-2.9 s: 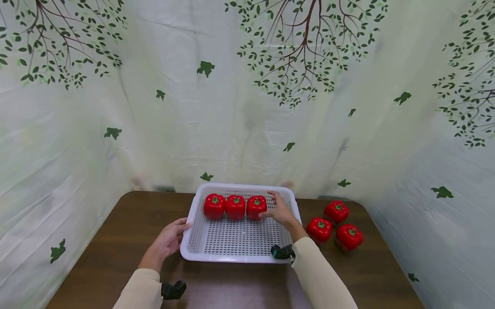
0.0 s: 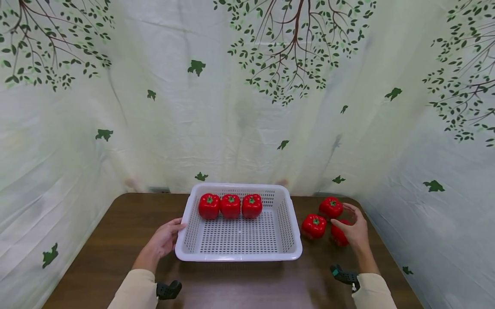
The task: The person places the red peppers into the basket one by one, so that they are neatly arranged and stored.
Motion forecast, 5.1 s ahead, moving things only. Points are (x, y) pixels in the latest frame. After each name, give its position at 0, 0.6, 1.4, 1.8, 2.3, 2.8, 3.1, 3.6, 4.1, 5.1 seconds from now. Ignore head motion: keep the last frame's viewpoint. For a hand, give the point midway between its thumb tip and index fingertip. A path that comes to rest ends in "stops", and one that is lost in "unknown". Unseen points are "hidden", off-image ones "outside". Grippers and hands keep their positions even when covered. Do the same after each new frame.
red bell pepper: (340, 234) (340, 234) (345, 232) (345, 232) (346, 230) (346, 227) (346, 224) (343, 219) (334, 213) (307, 203)
right hand: (331, 210) (337, 221) (340, 230) (339, 231) (341, 230) (342, 225) (342, 222) (339, 216) (329, 208) (302, 199)

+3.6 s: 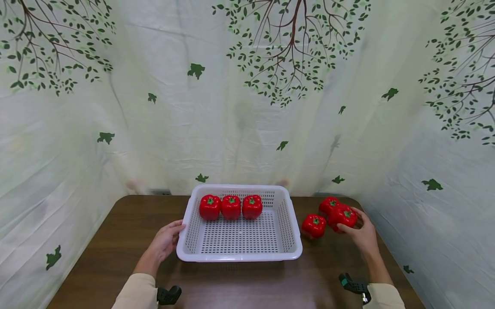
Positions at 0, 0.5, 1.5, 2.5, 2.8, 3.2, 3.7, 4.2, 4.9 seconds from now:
red bell pepper: (342, 218) (332, 212) (306, 202) (274, 202) (267, 202) (258, 208) (248, 211) (234, 216) (222, 222)
right hand: (339, 215) (328, 208) (301, 199) (269, 198) (261, 200) (251, 205) (241, 208) (229, 211) (217, 218)

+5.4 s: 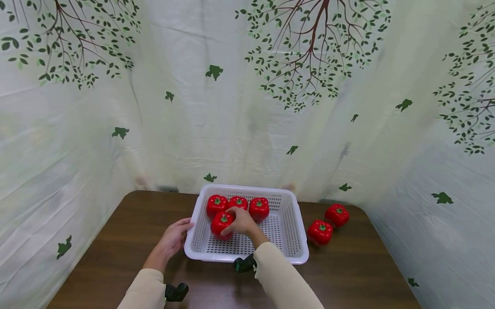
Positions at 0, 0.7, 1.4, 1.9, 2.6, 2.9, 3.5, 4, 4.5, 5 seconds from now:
right hand: (217, 221) (208, 225) (213, 223) (228, 221) (255, 216) (264, 215) (290, 212) (308, 217) (315, 222) (316, 227)

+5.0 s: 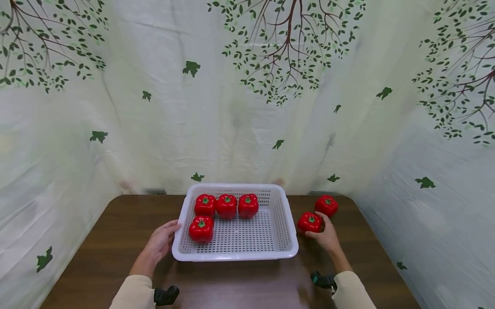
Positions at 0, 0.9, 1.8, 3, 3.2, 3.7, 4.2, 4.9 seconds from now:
red bell pepper: (310, 223) (310, 223) (310, 219) (305, 210) (300, 207) (288, 208) (276, 212) (263, 217)
right hand: (305, 221) (306, 221) (306, 216) (301, 206) (297, 205) (283, 205) (272, 208) (258, 213)

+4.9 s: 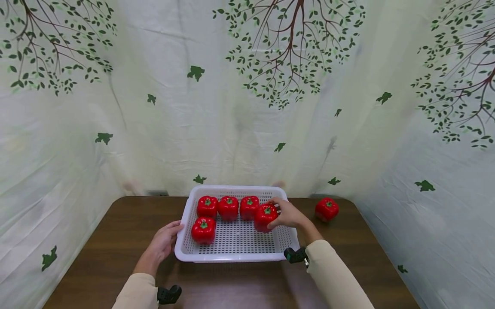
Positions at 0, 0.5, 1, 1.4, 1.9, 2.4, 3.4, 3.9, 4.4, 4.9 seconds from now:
red bell pepper: (265, 218) (257, 219) (249, 221) (242, 223) (234, 226) (230, 229) stops
right hand: (260, 214) (251, 216) (244, 218) (234, 220) (227, 223) (222, 227) (235, 222) (251, 217) (266, 215) (291, 208)

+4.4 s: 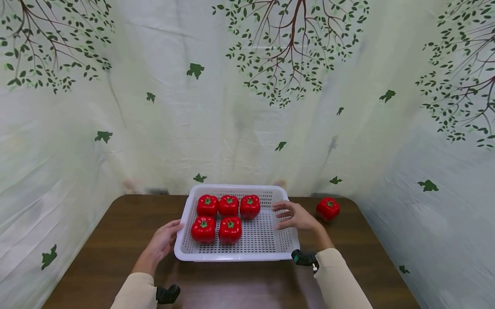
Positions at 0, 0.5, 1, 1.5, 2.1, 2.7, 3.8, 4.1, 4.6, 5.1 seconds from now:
red bell pepper: (328, 209) (328, 209) (328, 209) (328, 209) (327, 207) (325, 210) (319, 221) stops
right hand: (266, 215) (292, 208) (317, 203) (324, 202) (324, 205) (321, 209) (313, 218) (313, 219) (312, 218) (312, 214)

